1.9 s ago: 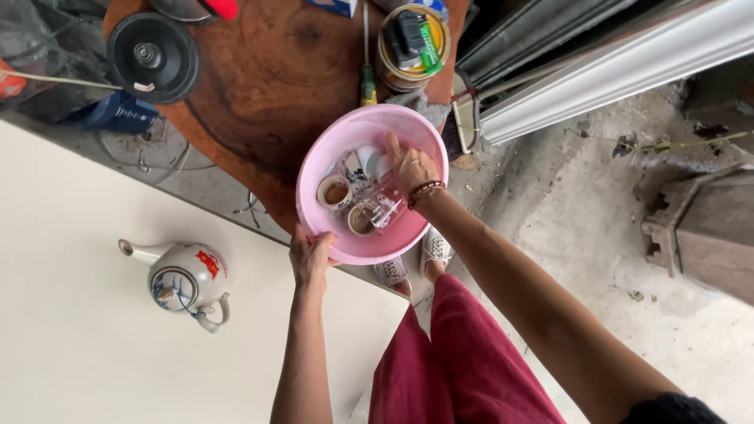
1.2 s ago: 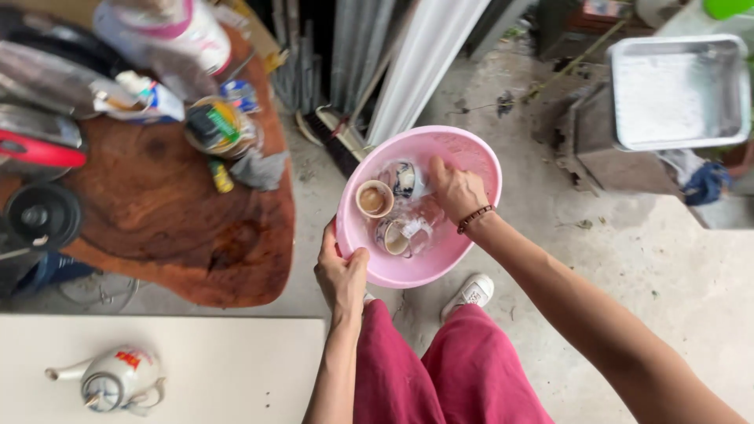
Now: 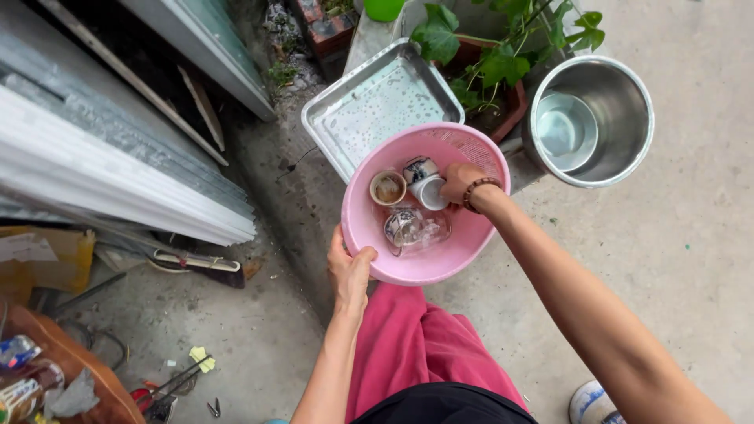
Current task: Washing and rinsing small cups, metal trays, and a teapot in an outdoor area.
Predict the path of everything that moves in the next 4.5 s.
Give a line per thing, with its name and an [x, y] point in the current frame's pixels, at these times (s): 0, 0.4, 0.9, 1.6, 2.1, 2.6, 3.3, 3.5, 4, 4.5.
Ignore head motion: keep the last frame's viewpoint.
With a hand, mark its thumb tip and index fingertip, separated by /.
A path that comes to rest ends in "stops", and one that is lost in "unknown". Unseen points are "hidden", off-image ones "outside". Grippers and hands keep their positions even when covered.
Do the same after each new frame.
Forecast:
pink plastic strainer bowl: [425, 204] [447, 181] [468, 156] [484, 160] [491, 162] [502, 171] [496, 166] stops
small white cup: [434, 193] [460, 175] [500, 126] [550, 147] [569, 111] stops
small white cup: [419, 187] [447, 163] [468, 153] [492, 141] [496, 144] [512, 136] [541, 122] [553, 118] [568, 162] [608, 137]
blue-patterned ceramic teacup: [419, 171] [445, 143] [477, 118] [490, 123] [497, 125] [503, 135] [504, 137] [507, 139] [510, 137] [513, 136]
blue-patterned ceramic teacup: [388, 188] [410, 167] [438, 151] [459, 158] [461, 160] [470, 167] [468, 164] [467, 168] [468, 165] [471, 164]
blue-patterned ceramic teacup: [402, 226] [428, 202] [466, 179] [488, 179] [489, 181] [497, 189] [496, 186] [492, 191] [494, 187] [494, 185]
clear drinking glass: [422, 231] [438, 207] [473, 187] [499, 181] [504, 182] [507, 193] [502, 187] [504, 186] stops
left hand: [371, 250]/[351, 216] [397, 231]/[376, 201] [444, 214]/[415, 192] [478, 212]/[439, 198] [480, 216]/[442, 201] [482, 223]/[454, 203] [480, 218]/[445, 202] [480, 222]/[445, 204] [482, 220]/[446, 205] [482, 220]/[452, 203]
right hand: [445, 191]/[440, 191] [463, 173]/[467, 159] [513, 132]/[505, 106] [547, 152]/[557, 140] [592, 114]/[595, 95] [493, 158]/[494, 124] [525, 141]/[536, 113] [540, 129]/[542, 112] [570, 167]/[574, 153] [569, 116]/[568, 109]

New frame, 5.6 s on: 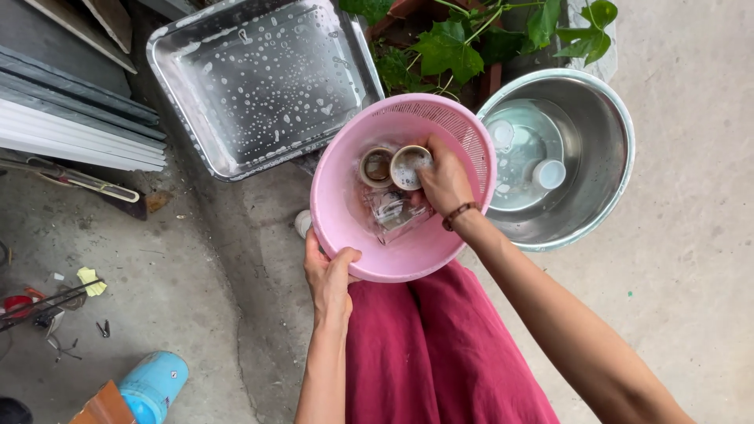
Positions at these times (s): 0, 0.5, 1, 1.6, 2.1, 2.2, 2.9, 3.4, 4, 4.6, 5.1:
pink plastic strainer bowl: [403, 187] [405, 178] [389, 175] [396, 174] [414, 183] [414, 185] [409, 175] [393, 177] [405, 174] [395, 178] [389, 182]
blue-patterned ceramic teacup: [411, 167] [406, 166] [525, 159] [498, 186] stops
blue-patterned ceramic teacup: [377, 166] [383, 154] [370, 158] [375, 156] [388, 162] [393, 158] [400, 151] [413, 170] [534, 155] [551, 146] [551, 146]
blue-patterned ceramic teacup: [386, 206] [390, 204] [388, 199] [394, 197] [396, 208] [403, 212] [396, 202] [371, 179] [387, 174] [365, 187] [365, 189]
clear drinking glass: [399, 214] [397, 209] [403, 193] [405, 196] [409, 217] [408, 222] [396, 204] [375, 177] [391, 164] [377, 169] [374, 175]
left hand: [355, 251]/[333, 217] [363, 247]/[339, 213] [357, 247]/[325, 216] [362, 248]/[327, 215] [364, 253]/[341, 221] [365, 253]/[341, 222] [363, 245]/[340, 214] [362, 249]/[328, 217] [376, 248]/[337, 217] [367, 253]/[336, 225] [358, 257]/[325, 233]
right hand: [418, 173]/[411, 160] [405, 186]/[385, 172] [516, 173]/[545, 140] [510, 178]/[518, 161] [401, 162]/[402, 138] [408, 156]/[407, 131] [409, 159]/[410, 133] [420, 160]/[411, 133] [531, 154]/[540, 155] [441, 155]/[437, 145] [358, 229]/[356, 219]

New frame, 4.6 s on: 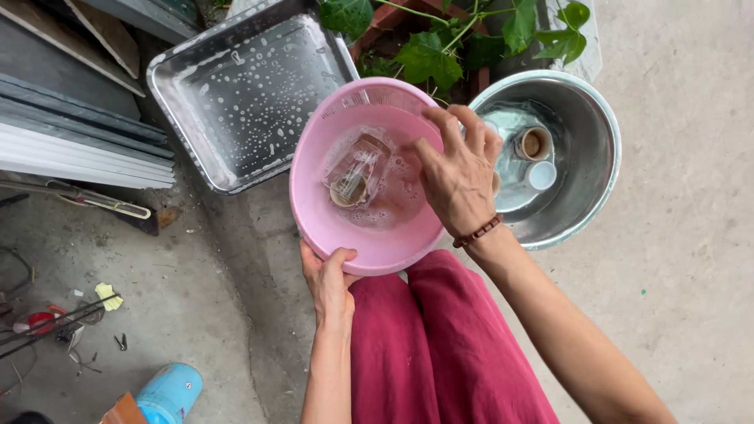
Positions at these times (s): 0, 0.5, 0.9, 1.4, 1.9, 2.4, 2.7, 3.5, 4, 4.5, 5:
pink plastic strainer bowl: [377, 177] [371, 182] [371, 172] [367, 161] [378, 168] [383, 165] [380, 167] [386, 174] [377, 170] [355, 180] [358, 186]
blue-patterned ceramic teacup: [349, 187] [348, 189] [339, 203] [363, 195] [361, 203] [514, 160] [503, 149] stops
clear drinking glass: [359, 168] [356, 174] [361, 160] [354, 157] [360, 157] [364, 166] [361, 170] [371, 175] [333, 194] [329, 188] [360, 205]
left hand: [350, 252]/[321, 225] [341, 256]/[311, 233] [344, 251]/[317, 226] [342, 244]/[309, 218] [348, 242]/[316, 214] [355, 244]/[317, 215] [354, 245]/[317, 216] [341, 248]/[317, 218] [336, 251]/[310, 222] [323, 259]/[289, 230] [323, 263]/[298, 236]
right hand: [410, 152]/[404, 142] [341, 228]/[339, 218] [356, 212]/[345, 199] [384, 207]/[375, 196] [386, 206]/[378, 218] [515, 165]/[513, 166] [505, 161]/[511, 143] [393, 175]/[354, 148] [340, 241]/[319, 160] [325, 232]/[335, 161] [342, 187]/[366, 179]

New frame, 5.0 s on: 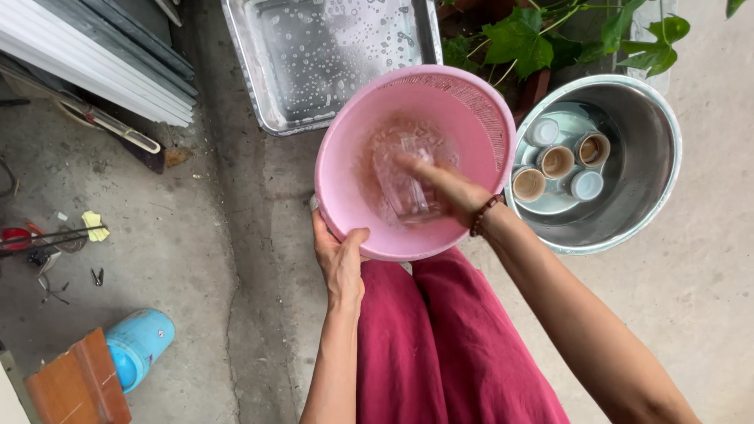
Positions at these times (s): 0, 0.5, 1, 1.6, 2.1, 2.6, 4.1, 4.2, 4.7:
pink plastic strainer bowl: [415, 163] [421, 162] [409, 154] [413, 134] [396, 132] [393, 133] [364, 124] [358, 123] [317, 106]
clear drinking glass: [410, 183] [394, 168] [392, 155] [381, 146] [384, 134] [384, 138] [515, 163] [515, 168] [508, 157]
left hand: [362, 231]/[338, 199] [371, 230]/[347, 199] [361, 225]/[337, 195] [360, 214]/[337, 186] [353, 211]/[325, 182] [350, 209]/[319, 183] [354, 206]/[317, 188] [348, 203]/[312, 187] [303, 190]/[265, 177]
right hand: [405, 158]/[416, 159] [399, 178]/[381, 145] [402, 183]/[373, 115] [385, 186]/[395, 107] [377, 175]/[406, 93] [396, 173]/[392, 98] [517, 158]/[521, 156] [509, 162]/[529, 161] [488, 133]/[512, 110]

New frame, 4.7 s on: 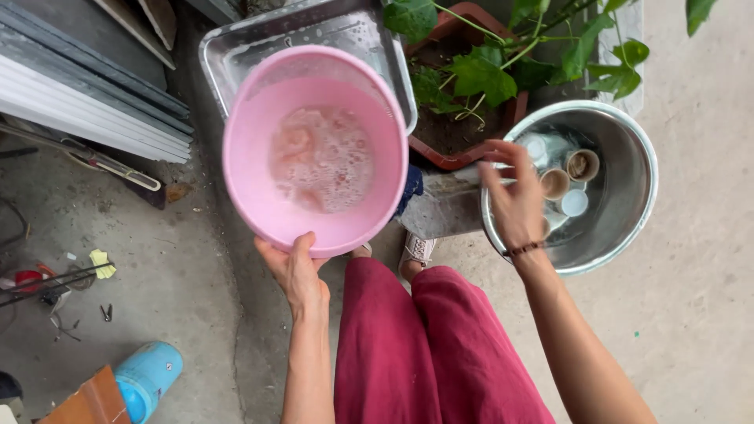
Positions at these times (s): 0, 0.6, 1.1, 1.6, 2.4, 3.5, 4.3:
pink plastic strainer bowl: [316, 151] [270, 73] [275, 60] [286, 23] [300, 6] outside [358, 6]
left hand: [308, 235]/[271, 224] [271, 166]/[242, 145] [266, 133]/[248, 128] [281, 119]/[267, 86] [308, 100]/[318, 90] [296, 124]/[301, 89] [269, 83]/[291, 87]
right hand: [489, 165]/[511, 140] [328, 95]/[324, 66] [316, 78]/[309, 62] [385, 100]/[394, 88] [388, 71]/[401, 6] [372, 75]/[419, 30] [422, 87]/[427, 82]

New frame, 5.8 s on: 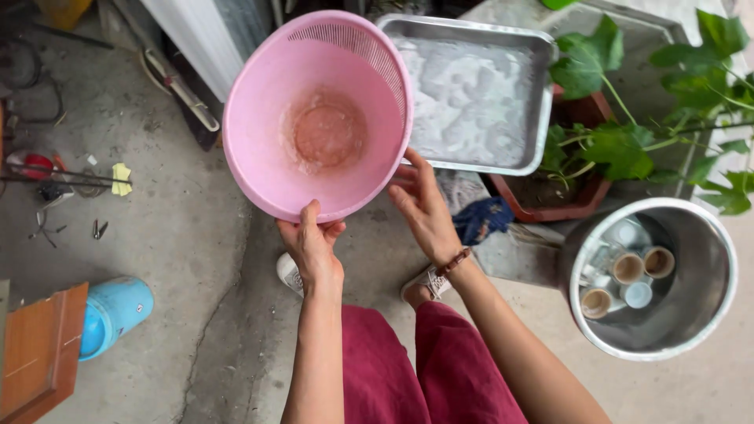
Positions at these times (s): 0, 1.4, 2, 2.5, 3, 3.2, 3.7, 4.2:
pink plastic strainer bowl: [318, 118] [25, 193] outside stops
left hand: [314, 201]/[300, 193] [32, 223]/[55, 236] [174, 170]/[159, 154] [393, 133]/[383, 105] [395, 137]/[381, 106] [395, 130]/[382, 107] [390, 128]/[381, 130] [393, 139]/[374, 128]
right hand: [390, 190]/[406, 145] [80, 224]/[54, 184] [207, 182]/[184, 142] [474, 139]/[483, 119] [434, 103]/[458, 70] [419, 141]/[408, 105] [546, 144]/[561, 130] [553, 132]/[569, 119]

